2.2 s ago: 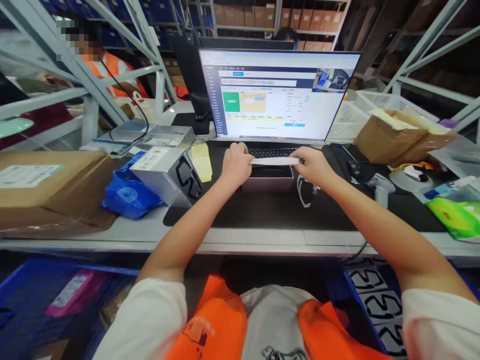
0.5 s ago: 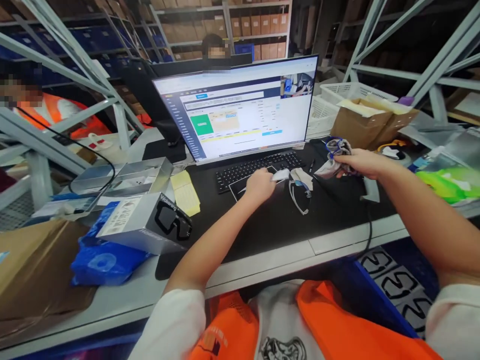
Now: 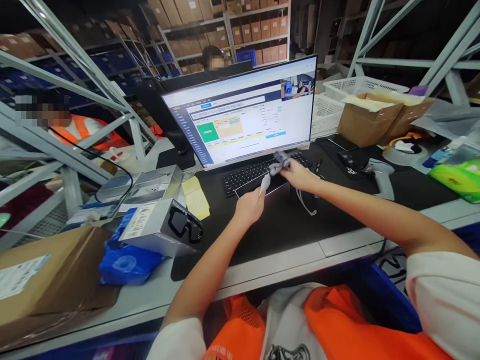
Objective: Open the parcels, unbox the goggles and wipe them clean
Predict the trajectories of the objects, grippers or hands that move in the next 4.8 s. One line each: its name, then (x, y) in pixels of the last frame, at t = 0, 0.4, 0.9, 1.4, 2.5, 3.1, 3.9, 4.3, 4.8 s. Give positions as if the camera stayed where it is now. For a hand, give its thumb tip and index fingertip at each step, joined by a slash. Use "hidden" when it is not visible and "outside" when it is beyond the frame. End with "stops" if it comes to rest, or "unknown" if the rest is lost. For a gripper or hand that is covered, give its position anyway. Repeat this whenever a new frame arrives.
mirrored goggles with grey arms: (305, 201) (305, 201) (305, 201) (303, 192) (246, 165) (252, 158) (230, 156) (238, 165) (237, 165)
grey cleaning cloth: (308, 178) (308, 178) (308, 178) (308, 178) (308, 178) (308, 177) (307, 176) (283, 132) (261, 155)
translucent white wrapping bag: (265, 183) (247, 188) (248, 189) (270, 197) (252, 195) stops
clear packet with blue accessory: (280, 163) (267, 210) (257, 205) (277, 205) (262, 212) (262, 212) (262, 212) (262, 212) hidden
left hand: (262, 191)/(262, 194) (241, 183)/(245, 202) (249, 194)/(254, 204) (271, 198)/(267, 192) (227, 166)/(234, 178) (241, 175)/(233, 145) (218, 163)/(215, 152) (231, 168)/(234, 158) (231, 169)/(230, 158)
right hand: (281, 171)/(275, 168) (272, 213)/(260, 211) (261, 208)/(261, 203) (303, 211)/(307, 210) (268, 149)/(267, 150) (282, 130)/(269, 146) (292, 152)/(298, 155) (288, 138)/(289, 146) (256, 175)/(256, 178)

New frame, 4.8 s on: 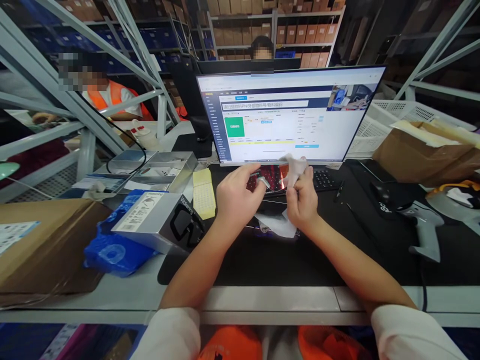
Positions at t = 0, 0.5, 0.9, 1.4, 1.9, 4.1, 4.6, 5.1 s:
mirrored goggles with grey arms: (270, 179) (259, 182) (263, 186) (264, 172) (224, 154) (241, 177) (257, 185) (272, 193)
grey cleaning cloth: (295, 170) (276, 179) (275, 182) (288, 164) (287, 188) (312, 174) (314, 221) (314, 221)
white paper tissue: (459, 197) (459, 197) (459, 197) (459, 197) (459, 197) (459, 197) (465, 192) (444, 157)
left hand: (256, 179)/(259, 165) (260, 179)/(264, 170) (263, 182)/(268, 175) (255, 176)/(252, 165) (227, 157)/(220, 145) (255, 168)/(244, 156) unknown
right hand: (285, 192)/(283, 196) (275, 199)/(273, 203) (276, 200)/(276, 205) (284, 191)/(283, 198) (290, 173)/(292, 182) (321, 172)/(311, 167) (455, 185)/(466, 185) (460, 146)/(449, 151)

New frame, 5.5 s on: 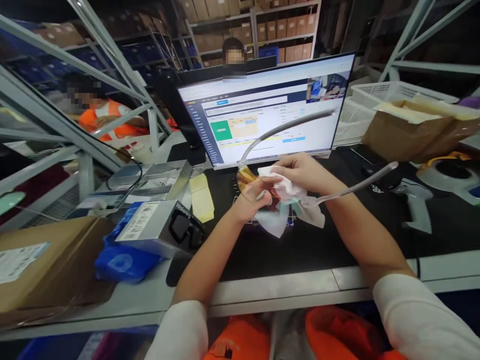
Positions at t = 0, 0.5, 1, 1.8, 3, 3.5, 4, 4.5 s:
mirrored goggles with grey arms: (266, 192) (260, 189) (259, 185) (265, 193) (253, 179) (266, 180) (250, 175) (246, 170)
white paper tissue: (283, 184) (284, 178) (279, 179) (276, 168) (322, 165) (276, 169) (261, 176) (256, 183)
left hand: (269, 192)/(279, 181) (260, 180)/(270, 175) (260, 178)/(268, 174) (263, 188)/(269, 174) (260, 179)/(251, 158) (274, 183)/(262, 176) (265, 179)/(256, 171) (259, 176)/(250, 170)
right hand: (274, 168)/(277, 175) (283, 174)/(280, 163) (280, 177)/(276, 166) (290, 153)/(281, 155) (317, 174)/(310, 151) (286, 172)/(277, 155) (270, 184)/(257, 165) (259, 197)/(247, 174)

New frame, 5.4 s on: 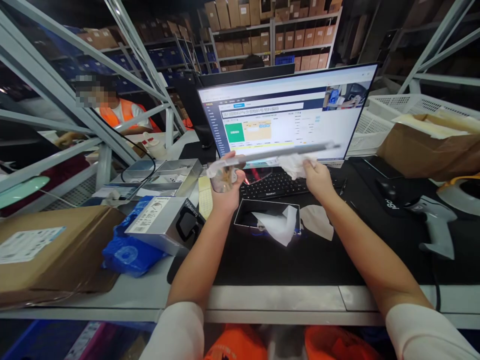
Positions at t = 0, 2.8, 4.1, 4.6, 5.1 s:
mirrored goggles with grey arms: (229, 175) (254, 178) (271, 175) (249, 162) (275, 198)
white paper tissue: (293, 165) (333, 150) (290, 186) (412, 131) (288, 164)
left hand: (242, 171)/(234, 154) (254, 169)/(251, 165) (261, 177)/(263, 167) (246, 166)/(239, 155) (277, 192)/(293, 193)
right hand: (302, 158)/(297, 161) (359, 140)/(346, 141) (294, 179)/(276, 160) (427, 141)/(438, 122) (301, 192)/(284, 174)

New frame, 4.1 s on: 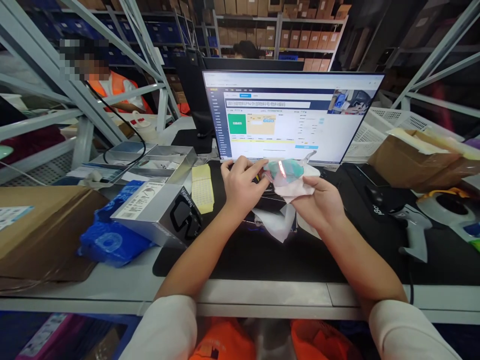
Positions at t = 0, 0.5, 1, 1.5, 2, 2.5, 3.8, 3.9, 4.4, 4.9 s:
mirrored goggles with grey arms: (276, 170) (255, 155) (281, 194) (282, 216) (284, 202) (286, 215) (257, 178) (260, 181) (249, 168) (260, 175)
white paper tissue: (295, 183) (414, 142) (302, 159) (288, 172) (320, 146) (286, 170) (305, 163) (299, 165) (289, 197) (309, 188)
left hand: (265, 171)/(268, 162) (252, 158)/(246, 146) (285, 187)/(298, 190) (287, 200)/(297, 215) (287, 193)/(296, 204) (291, 198)/(301, 212) (263, 170)/(271, 176) (265, 173)/(274, 179) (252, 156)/(265, 168) (261, 163)/(273, 173)
right hand: (301, 176)/(284, 156) (425, 153)/(442, 136) (311, 189)/(295, 170) (298, 196)/(276, 186) (320, 163)/(308, 148) (291, 196)/(275, 183) (318, 158)/(315, 163) (307, 166)/(306, 171) (297, 190)/(294, 193) (317, 178)/(311, 178)

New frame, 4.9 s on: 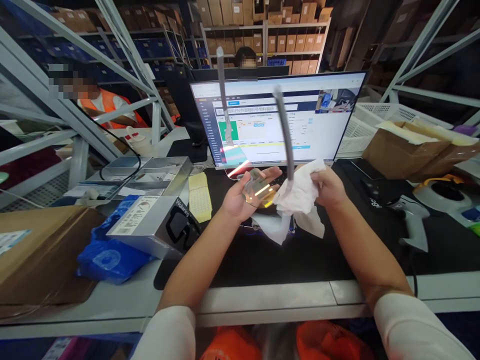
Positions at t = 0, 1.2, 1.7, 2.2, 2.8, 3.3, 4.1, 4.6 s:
mirrored goggles with grey arms: (251, 180) (257, 177) (253, 171) (284, 195) (292, 195) (267, 184) (270, 183) (271, 185)
white paper tissue: (300, 189) (329, 196) (329, 196) (329, 196) (329, 196) (329, 196) (329, 196) (324, 188)
small clear spray bottle: hidden outside (454, 206) (393, 209) (314, 201) outside outside hidden
left hand: (250, 168)/(263, 177) (258, 165)/(265, 172) (258, 163)/(260, 172) (293, 198)/(283, 185) (302, 204)/(291, 193) (274, 184)/(272, 175) stops
right hand: (308, 179)/(302, 179) outside unknown

